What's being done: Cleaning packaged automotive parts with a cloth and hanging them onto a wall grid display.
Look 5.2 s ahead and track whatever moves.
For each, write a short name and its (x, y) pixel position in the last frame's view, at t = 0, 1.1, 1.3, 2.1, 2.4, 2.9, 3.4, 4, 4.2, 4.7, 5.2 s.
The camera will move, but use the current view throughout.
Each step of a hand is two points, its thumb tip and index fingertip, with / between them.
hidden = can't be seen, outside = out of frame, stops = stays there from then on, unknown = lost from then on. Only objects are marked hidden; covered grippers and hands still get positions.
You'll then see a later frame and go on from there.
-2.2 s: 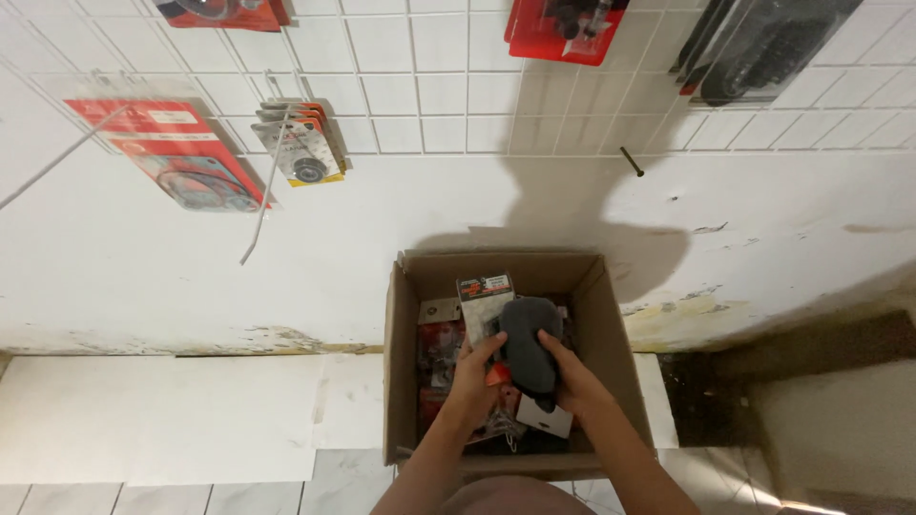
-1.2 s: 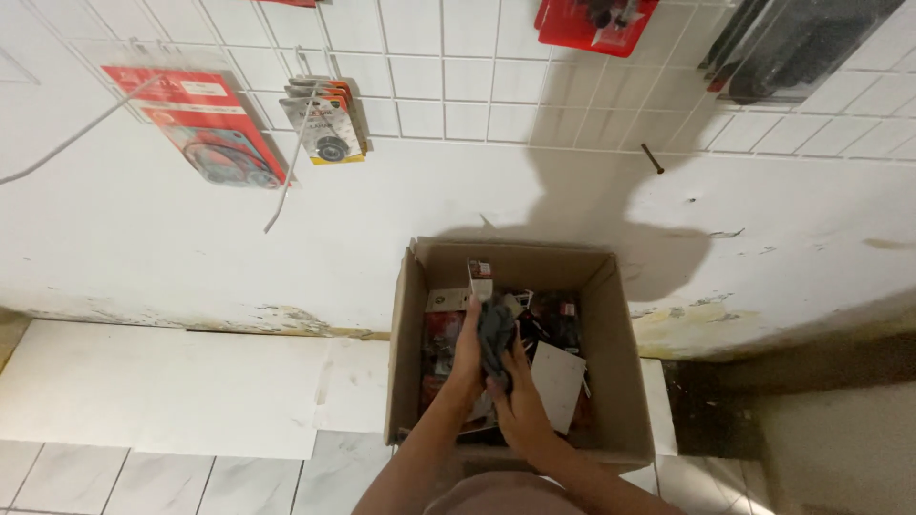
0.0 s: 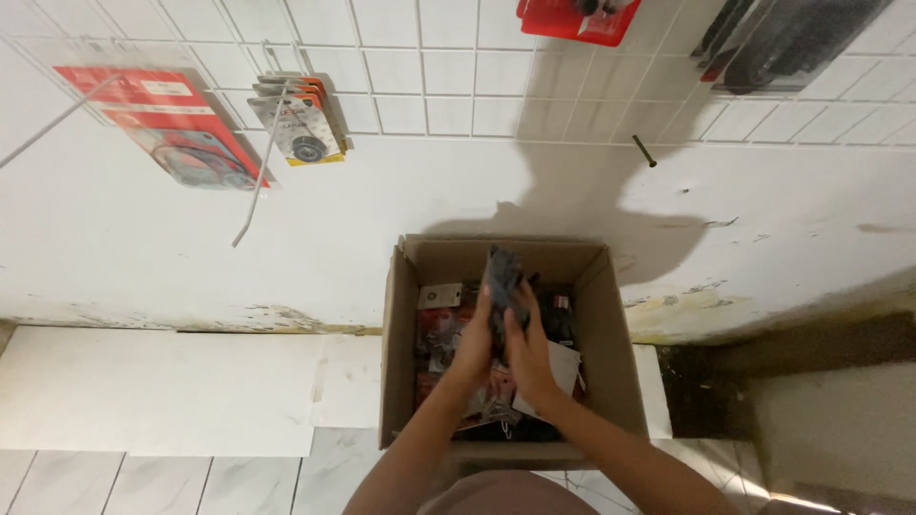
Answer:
carded blister pack of small metal parts: (488, 293) (513, 236) (508, 281) (523, 276) (527, 262) (503, 291) (514, 257) (493, 297) (516, 246) (506, 242) (483, 276)
gray cloth bunched with a yellow-black tool: (505, 290) (516, 278) (528, 249) (569, 287) (569, 285) (538, 258) (487, 314) (522, 242) (473, 303) (481, 295) (533, 235)
left hand: (485, 276)/(498, 281) (490, 276)/(490, 252) (491, 250)/(501, 236) (496, 267)/(477, 228) (539, 286)/(511, 260) (510, 302)/(502, 258) (500, 282)/(502, 247) (489, 271)/(505, 249) (495, 257)/(523, 239) (494, 265)/(518, 247) (438, 313)/(459, 294)
right hand: (508, 312)/(523, 282) (519, 306)/(543, 255) (529, 277)/(550, 228) (548, 287)/(550, 281) (544, 295)/(548, 283) (544, 306)/(544, 271) (491, 369)/(492, 327) (520, 289)/(531, 263) (483, 374)/(476, 322) (489, 337)/(495, 317) (539, 280)/(542, 254)

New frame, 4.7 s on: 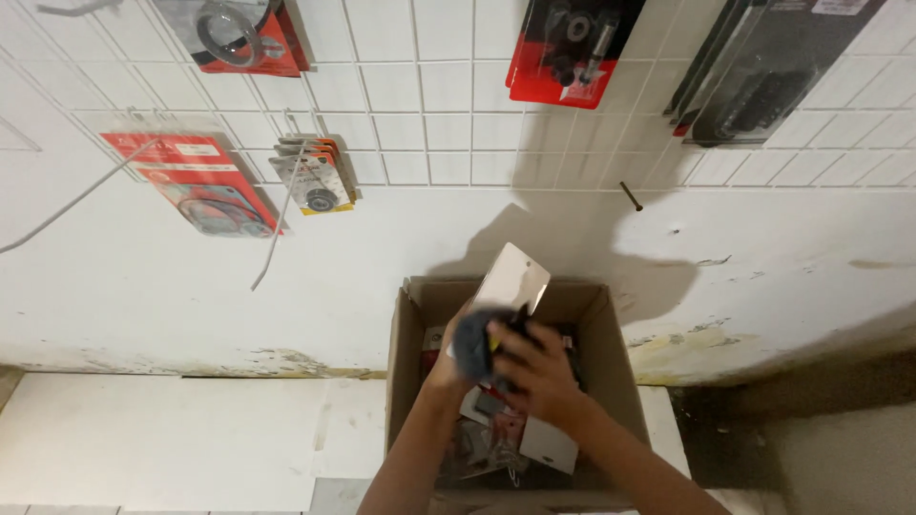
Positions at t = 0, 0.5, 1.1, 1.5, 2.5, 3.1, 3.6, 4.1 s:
carded blister pack of small metal parts: (507, 290) (487, 322) (496, 304) (503, 309) (482, 348) (487, 338) (502, 316) (476, 305)
gray cloth bunched with a yellow-black tool: (484, 343) (530, 284) (456, 366) (452, 364) (494, 300) (516, 299) (489, 345) (479, 368)
left hand: (495, 314)/(518, 295) (443, 361)/(464, 341) (435, 367)/(453, 346) (433, 369)/(450, 347) (480, 333)/(488, 311) (485, 329)/(489, 308) (484, 339)/(498, 331) (460, 311)/(478, 308)
right hand: (493, 385)/(498, 365) (538, 328)/(541, 302) (475, 401)/(470, 372) (468, 421)/(460, 386) (505, 351)/(501, 314) (526, 338)/(521, 318) (503, 388)/(501, 371) (486, 404)/(486, 387)

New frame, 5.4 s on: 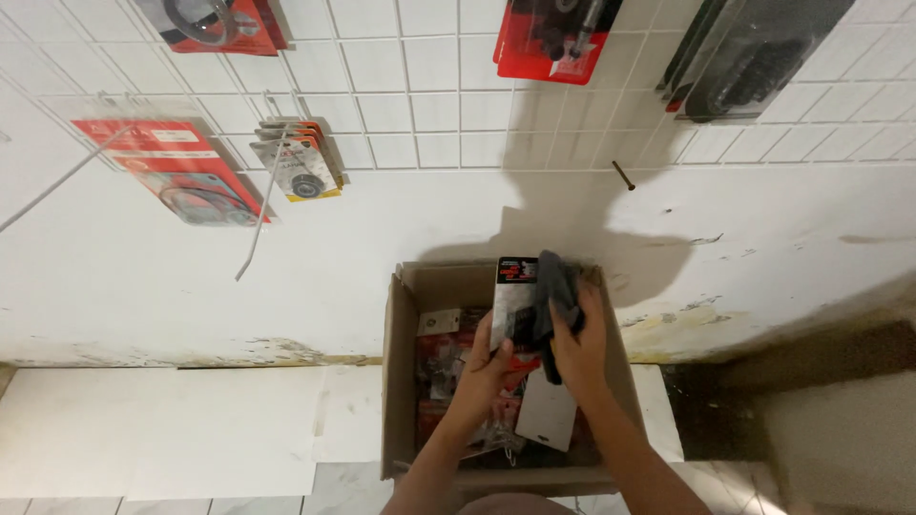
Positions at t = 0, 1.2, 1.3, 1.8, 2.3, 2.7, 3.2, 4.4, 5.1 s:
carded blister pack of small metal parts: (512, 305) (504, 345) (507, 344) (489, 284) (486, 291) (511, 316) (508, 301) (506, 318) (487, 287)
gray cloth bunched with a yellow-black tool: (555, 293) (528, 295) (530, 293) (493, 327) (541, 327) (535, 287) (524, 295) (533, 289) (527, 330)
left hand: (512, 343)/(509, 305) (470, 321)/(503, 300) (472, 322)/(506, 298) (434, 296)/(477, 268) (472, 308)/(467, 274) (478, 298)/(499, 279) (504, 320)/(497, 284) (511, 331)/(510, 291) (474, 306)/(465, 268)
right hand: (552, 306)/(558, 286) (551, 342)/(528, 313) (541, 328)/(525, 307) (496, 379)/(486, 349) (553, 370)/(539, 332) (547, 329)/(524, 299) (540, 335)/(523, 291) (563, 321)/(536, 281) (537, 382)/(524, 343)

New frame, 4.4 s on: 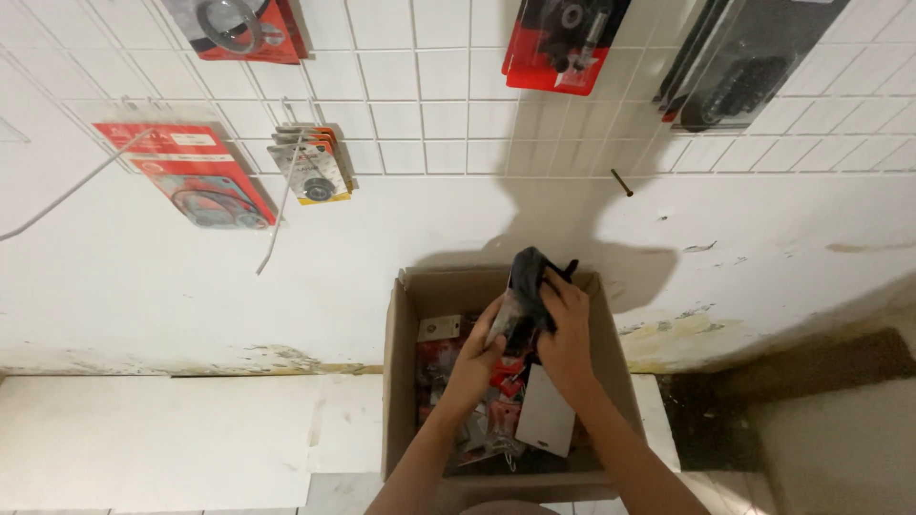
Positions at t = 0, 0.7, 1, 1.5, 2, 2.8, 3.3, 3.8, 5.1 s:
carded blister pack of small metal parts: (504, 318) (485, 288) (503, 301) (489, 298) (491, 296) (503, 296) (504, 322) (528, 301) (526, 297)
gray cloth bunched with a yellow-black tool: (530, 289) (524, 330) (544, 302) (533, 339) (509, 345) (503, 344) (527, 322) (519, 334) (513, 326)
left hand: (509, 330)/(508, 291) (473, 306)/(464, 269) (491, 319)/(482, 281) (479, 325)/(483, 305) (473, 320)/(499, 309) (476, 334)/(511, 328) (519, 355)/(512, 313) (513, 363)/(511, 317) (501, 365)/(512, 351)
right hand: (559, 320)/(533, 281) (534, 382)/(521, 343) (552, 350)/(542, 311) (542, 380)/(531, 341) (521, 387)/(510, 353) (513, 377)/(503, 343) (544, 357)/(536, 317) (539, 379)/(520, 347) (520, 371)/(505, 346)

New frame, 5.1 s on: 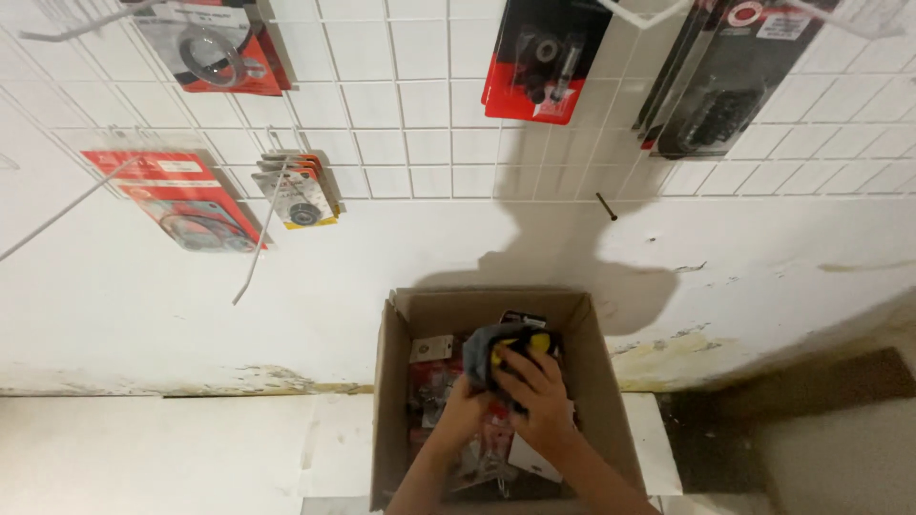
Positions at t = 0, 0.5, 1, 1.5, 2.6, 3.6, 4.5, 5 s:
carded blister pack of small metal parts: (518, 322) (491, 357) (491, 350) (488, 340) (482, 312) (509, 308) (498, 341) (505, 344)
gray cloth bunched with a yellow-black tool: (504, 352) (525, 332) (525, 317) (537, 322) (502, 366) (504, 338) (524, 333) (530, 324)
left hand: (492, 391)/(504, 377) (500, 383)/(493, 334) (501, 377)/(496, 323) (495, 358)/(476, 308) (458, 319)/(466, 288) (488, 359)/(498, 323) (500, 349)/(495, 324) (507, 358)/(508, 326)
right hand: (511, 398)/(495, 372) (531, 380)/(518, 349) (537, 365)/(516, 329) (548, 362)/(524, 337) (517, 418)/(497, 375) (504, 358)/(501, 341) (541, 365)/(529, 326) (538, 353)/(536, 321)

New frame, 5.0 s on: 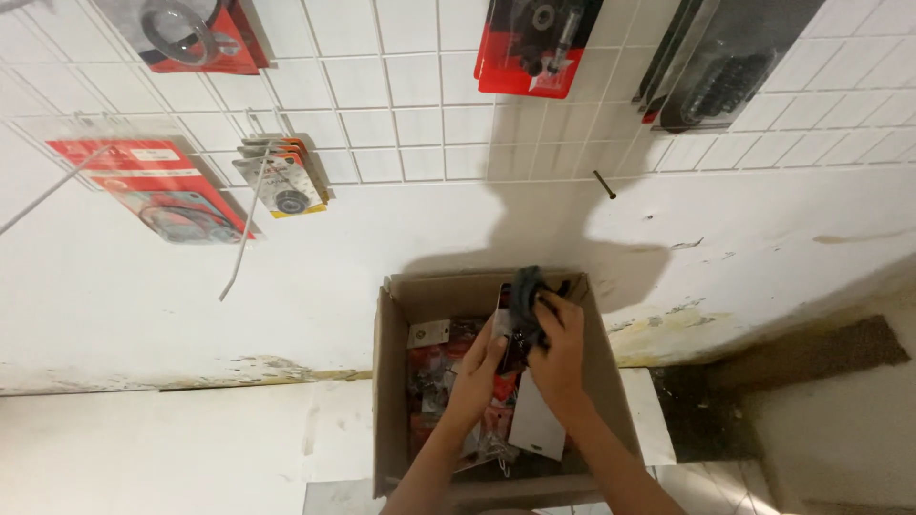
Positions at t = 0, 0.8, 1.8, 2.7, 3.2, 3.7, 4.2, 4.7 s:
carded blister pack of small metal parts: (502, 326) (501, 318) (496, 321) (486, 341) (489, 346) (482, 326) (477, 322) (485, 345)
gray cloth bunched with a yellow-black tool: (527, 305) (525, 329) (470, 381) (501, 324) (514, 291) (483, 340) (474, 383) (508, 303)
left hand: (505, 340)/(504, 308) (500, 321)/(501, 310) (489, 316)/(498, 326) (470, 318)/(490, 323) (463, 322)/(481, 319) (465, 323)/(483, 320) (472, 320)/(480, 312) (474, 318)/(486, 319)
right hand: (536, 333)/(533, 302) (511, 341)/(531, 319) (477, 402)/(467, 382) (498, 349)/(501, 322) (506, 306)/(514, 290) (481, 382)/(484, 341) (482, 405)/(474, 388) (510, 323)/(513, 305)

